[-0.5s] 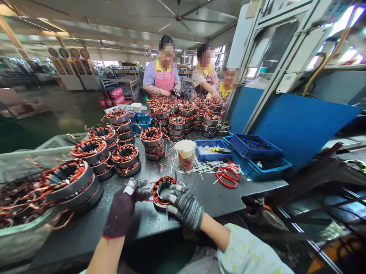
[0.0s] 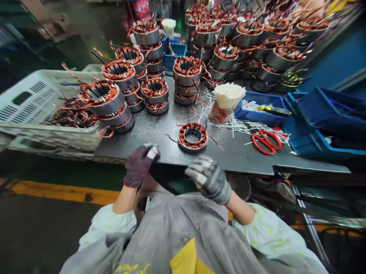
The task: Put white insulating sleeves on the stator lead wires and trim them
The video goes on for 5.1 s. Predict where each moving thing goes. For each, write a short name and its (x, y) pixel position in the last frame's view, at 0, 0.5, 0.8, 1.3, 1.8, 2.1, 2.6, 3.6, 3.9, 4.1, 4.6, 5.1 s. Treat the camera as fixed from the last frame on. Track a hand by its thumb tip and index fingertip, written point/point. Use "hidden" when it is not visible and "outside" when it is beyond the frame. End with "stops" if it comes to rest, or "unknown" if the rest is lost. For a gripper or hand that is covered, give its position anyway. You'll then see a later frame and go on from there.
white insulating sleeve: hidden hidden hidden hidden hidden hidden (248, 104) (208, 147) (199, 135) (205, 137) (204, 142) (203, 140)
left hand: (162, 149)/(160, 144) (197, 162)/(206, 152) (194, 148)/(197, 139) (187, 145)/(188, 130) (191, 143)/(196, 137) (190, 147)/(198, 140) (195, 141)/(200, 132) (196, 141)/(197, 137) (197, 136)/(194, 126) (199, 138)/(201, 134) (199, 140)/(202, 136) (200, 144)/(204, 139)
right hand: (193, 174)/(185, 165) (240, 137)/(238, 130) (214, 134)/(212, 133) (192, 146)/(190, 141) (234, 113)/(230, 114) (247, 87)/(243, 90) (258, 110)/(254, 109) (216, 161)/(209, 167) (209, 144)/(202, 145) (206, 142)/(207, 143) (206, 143)/(204, 145) (204, 143)/(200, 143)

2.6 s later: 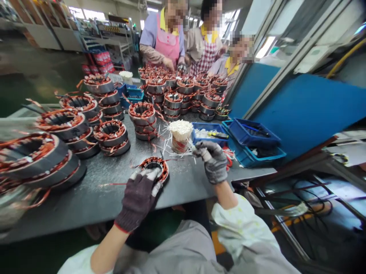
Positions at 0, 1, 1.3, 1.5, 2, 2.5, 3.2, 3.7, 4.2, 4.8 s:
copper-wound stator: (154, 171) (156, 172) (156, 171) (155, 172) (155, 172) (155, 171) (155, 171) (163, 178) (159, 177) (157, 178)
white insulating sleeve: (192, 145) (166, 192) (156, 181) (161, 181) (160, 185) (162, 182) (156, 180) (167, 168) (163, 154) (166, 155)
left hand: (159, 182)/(162, 171) (159, 182)/(161, 176) (160, 176)/(156, 166) (161, 178)/(164, 172) (161, 181)/(164, 175) (164, 184)/(167, 178) (158, 186)/(158, 181) (163, 195)/(167, 187) (163, 190)/(164, 188) (158, 194)/(167, 187)
right hand: (201, 146)/(200, 145) (180, 202)/(175, 210) (170, 185)/(166, 186) (168, 182)/(171, 181) (169, 182)/(169, 183) (168, 182)/(166, 182) (170, 179)/(167, 185) (180, 171)/(174, 173) (168, 176)/(167, 180) (193, 127)/(194, 128)

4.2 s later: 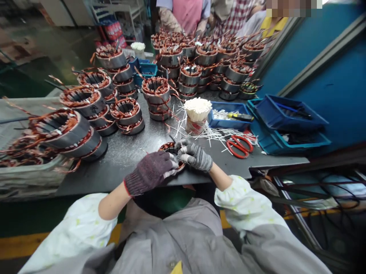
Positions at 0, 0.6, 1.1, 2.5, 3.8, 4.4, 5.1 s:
white insulating sleeve: hidden (207, 111) (193, 145) (178, 163) (186, 158) (197, 153) (187, 132)
left hand: (176, 170)/(176, 168) (170, 173)/(179, 167) (170, 167)/(176, 160) (175, 167)/(178, 160) (172, 176)/(180, 168) (165, 179)/(173, 173) (172, 175)/(177, 169)
right hand: (180, 157)/(179, 161) (210, 106)/(211, 108) (206, 165)/(200, 169) (180, 165)/(177, 164) (187, 160)/(180, 157) (178, 165)/(176, 166) (176, 179)/(176, 170)

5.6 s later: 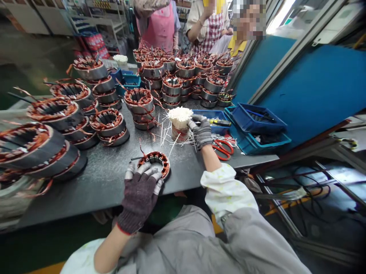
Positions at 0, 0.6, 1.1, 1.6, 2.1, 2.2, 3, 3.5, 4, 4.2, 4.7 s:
white insulating sleeve: hidden (191, 118) (175, 170) (176, 173) (169, 182) (168, 183) (168, 182) (162, 176) (164, 170) (166, 173) (165, 168)
left hand: (159, 180)/(161, 176) (156, 177)/(158, 171) (157, 178)/(160, 172) (158, 176)/(161, 168) (157, 176)/(160, 169) (157, 176)/(160, 169) (158, 176)/(160, 168) (157, 171)/(155, 163) (159, 173)/(161, 169) stops
right hand: (190, 120)/(193, 119) (192, 117)/(194, 117) (192, 183)/(186, 182) (192, 188)/(183, 186) (184, 206)/(176, 209) (184, 206)/(176, 210) (179, 199)/(171, 202) (168, 181)/(165, 177) (165, 173)/(167, 174) stops

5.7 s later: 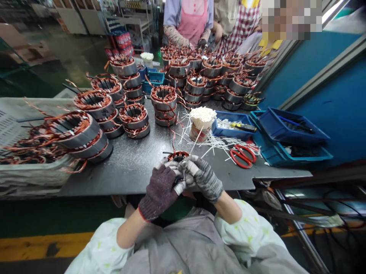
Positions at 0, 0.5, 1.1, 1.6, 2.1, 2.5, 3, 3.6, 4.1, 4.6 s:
copper-wound stator: (179, 164) (174, 159) (175, 157) (176, 157) (170, 161) (170, 162) (168, 163) (168, 163) (152, 156) (128, 104)
red-handled scissors: (240, 155) (240, 155) (240, 153) (259, 154) (199, 173) (200, 172) (201, 172) (213, 163) (223, 159) (223, 159)
white insulating sleeve: (184, 175) (175, 154) (175, 154) (175, 154) (175, 154) (175, 154) (175, 154) hidden hidden hidden
left hand: (183, 181)/(182, 179) (173, 169)/(173, 162) (173, 166)/(172, 167) (175, 167)/(174, 166) (168, 171)/(168, 171) (167, 172)/(168, 172) (162, 169)/(165, 167) (167, 173)/(169, 162) (158, 162)/(154, 156) (147, 104)/(141, 96)

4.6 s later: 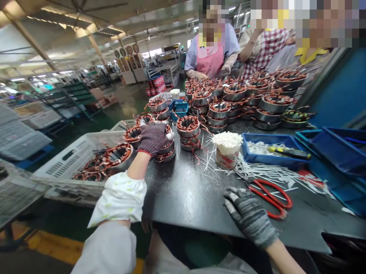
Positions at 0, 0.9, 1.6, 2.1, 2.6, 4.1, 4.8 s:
copper-wound stator: (188, 126) (204, 188) (202, 189) (203, 189) (203, 189) (202, 186) (201, 184)
white insulating sleeve: hidden hidden hidden hidden hidden (218, 215) (211, 199)
left hand: (176, 133)/(171, 126) (212, 210)/(206, 201) (189, 182)/(193, 179) (202, 214)/(210, 206) (203, 203)/(207, 195) (204, 199)/(207, 189) (206, 199)/(211, 192)
right hand: (229, 201)/(225, 195) (220, 206)/(217, 197) (205, 204)/(201, 195) (203, 204)/(201, 201) (241, 142)/(242, 141) (235, 247)/(229, 246) (213, 200)/(214, 201)

